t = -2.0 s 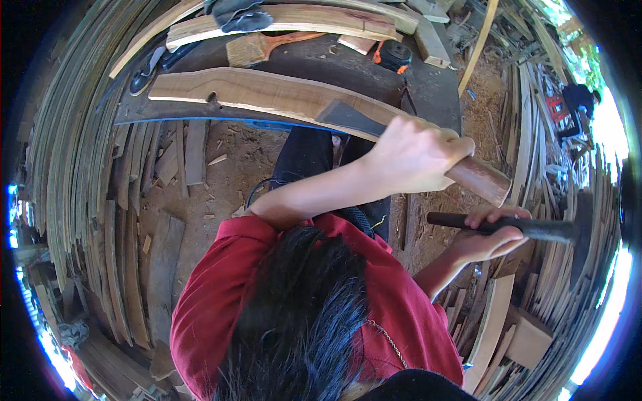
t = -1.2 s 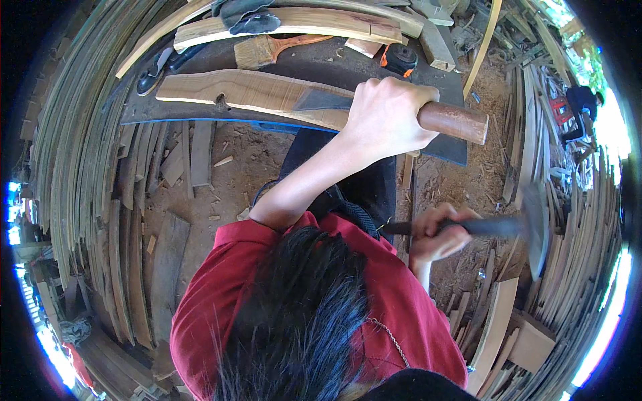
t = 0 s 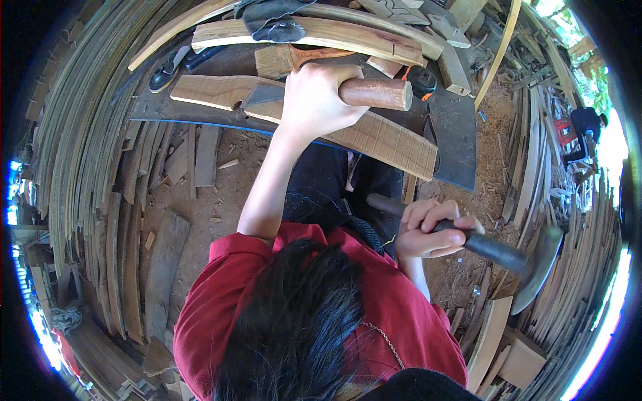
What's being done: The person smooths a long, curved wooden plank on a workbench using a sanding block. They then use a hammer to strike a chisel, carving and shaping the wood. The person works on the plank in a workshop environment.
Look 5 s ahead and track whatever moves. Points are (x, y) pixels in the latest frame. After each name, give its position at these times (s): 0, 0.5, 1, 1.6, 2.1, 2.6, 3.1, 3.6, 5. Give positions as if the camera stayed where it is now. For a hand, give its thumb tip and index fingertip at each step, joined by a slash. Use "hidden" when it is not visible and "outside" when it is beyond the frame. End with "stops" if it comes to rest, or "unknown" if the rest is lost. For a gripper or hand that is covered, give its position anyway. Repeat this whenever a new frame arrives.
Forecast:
wide chisel with wooden handle: (354, 92) (317, 77) (275, 72) (227, 59) (422, 183) (410, 136) (390, 113) (359, 90) (311, 73)
steel hammer with dark handle: (487, 248) (522, 256) (532, 207) (408, 107) (530, 268) (479, 232) (441, 198) (435, 173) (425, 156)
left hand: (364, 97)/(353, 86) (331, 81)/(322, 68) (287, 74)/(277, 64) (242, 60)/(232, 49) (409, 177)/(419, 162) (409, 143)/(405, 130) (391, 118)/(390, 104) (369, 101)/(364, 88) (323, 77)/(317, 62)
right hand: (450, 230)/(446, 214) (522, 275)/(523, 236) (515, 215)/(498, 186) (382, 124)/(380, 119) (532, 281)/(532, 243) (455, 246)/(452, 222) (416, 219)/(421, 211) (406, 195)/(409, 186) (391, 167)/(394, 161)

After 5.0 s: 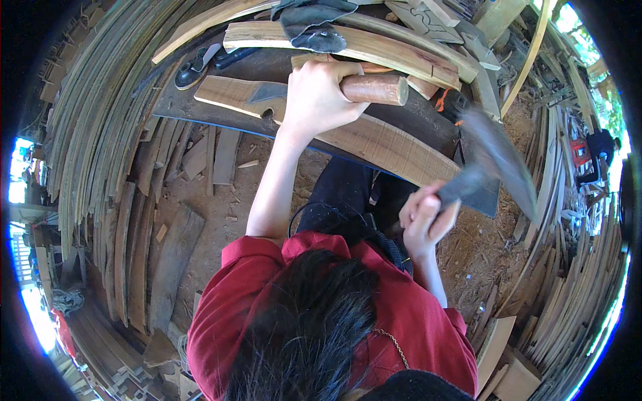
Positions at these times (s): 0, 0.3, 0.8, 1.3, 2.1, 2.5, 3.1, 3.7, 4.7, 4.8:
wide chisel with wooden handle: (354, 88) (352, 93) (317, 78) (290, 68) (269, 57) (271, 57) (276, 48) (268, 47) (267, 51) (268, 53)
steel hammer with dark handle: (459, 186) (426, 165) (424, 171) (420, 154) (389, 105) (378, 94) (435, 78) (371, 79) (405, 93) (400, 107)
left hand: (366, 94)/(360, 78) (357, 94)/(352, 81) (331, 82)/(329, 71) (311, 71)/(298, 61) (294, 59)/(284, 46) (294, 58)/(283, 46) (299, 54)/(287, 40) (291, 51)/(280, 43) (284, 56)/(274, 49) (285, 56)/(274, 46)
right hand: (427, 195)/(429, 187) (404, 187)/(408, 183) (391, 185)/(395, 183) (379, 167)/(385, 160) (360, 130)/(374, 124) (355, 124)/(367, 123) (382, 100)/(379, 97) (352, 114)/(363, 117) (360, 117)/(365, 113) (351, 125)/(358, 120)

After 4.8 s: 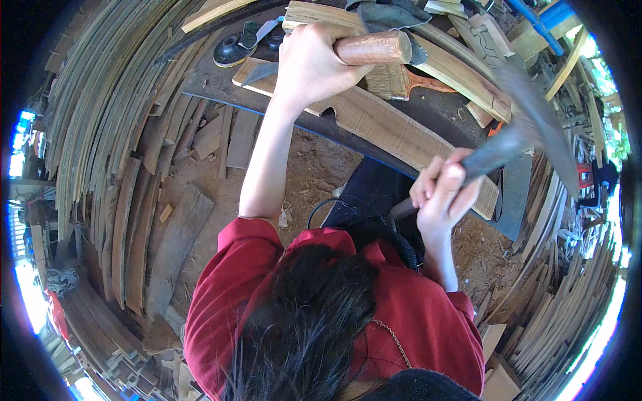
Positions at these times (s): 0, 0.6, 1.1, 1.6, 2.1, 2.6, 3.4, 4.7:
wide chisel with wooden handle: (348, 50) (338, 51) (315, 43) (425, 113) (503, 233) (507, 224) (496, 208) (471, 176)
steel hammer with dark handle: (490, 156) (434, 129) (418, 128) (534, 239) (538, 315) (522, 298) (508, 276) (491, 245)
left hand: (369, 59)/(355, 45) (358, 60)/(348, 45) (343, 50)/(328, 36) (424, 118)/(438, 95) (501, 232)/(505, 226) (506, 228)/(506, 220) (492, 208)/(493, 200) (470, 178)/(472, 170)
right hand: (446, 163)/(445, 154) (411, 159)/(414, 163) (406, 161)/(413, 160) (516, 241)/(512, 236) (534, 322)/(531, 296) (518, 313)/(511, 284) (500, 287)/(491, 260) (484, 265)/(472, 242)

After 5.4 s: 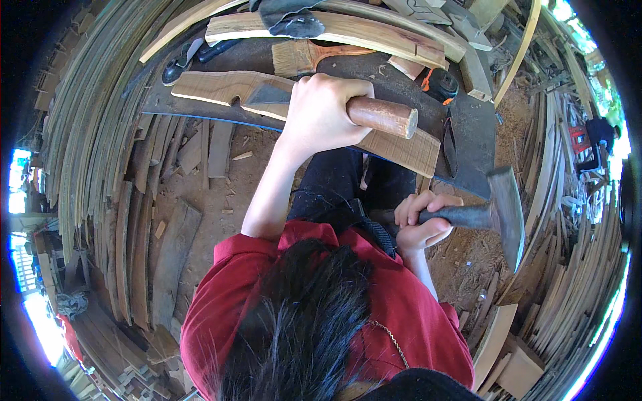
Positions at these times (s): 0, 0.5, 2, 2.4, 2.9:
wide chisel with wooden handle: (361, 110) (344, 99) (278, 93) (251, 96) (224, 85)
steel hammer with dark handle: (463, 216) (451, 211) (359, 154) (328, 149) (315, 139)
left hand: (366, 116)/(362, 106) (355, 106)/(349, 95) (288, 95)/(283, 85) (257, 95)/(254, 91) (236, 77)/(230, 80)
right hand: (435, 219)/(426, 197) (417, 207)/(409, 195) (342, 177)/(345, 178) (317, 170)/(327, 169) (309, 160)/(320, 156)

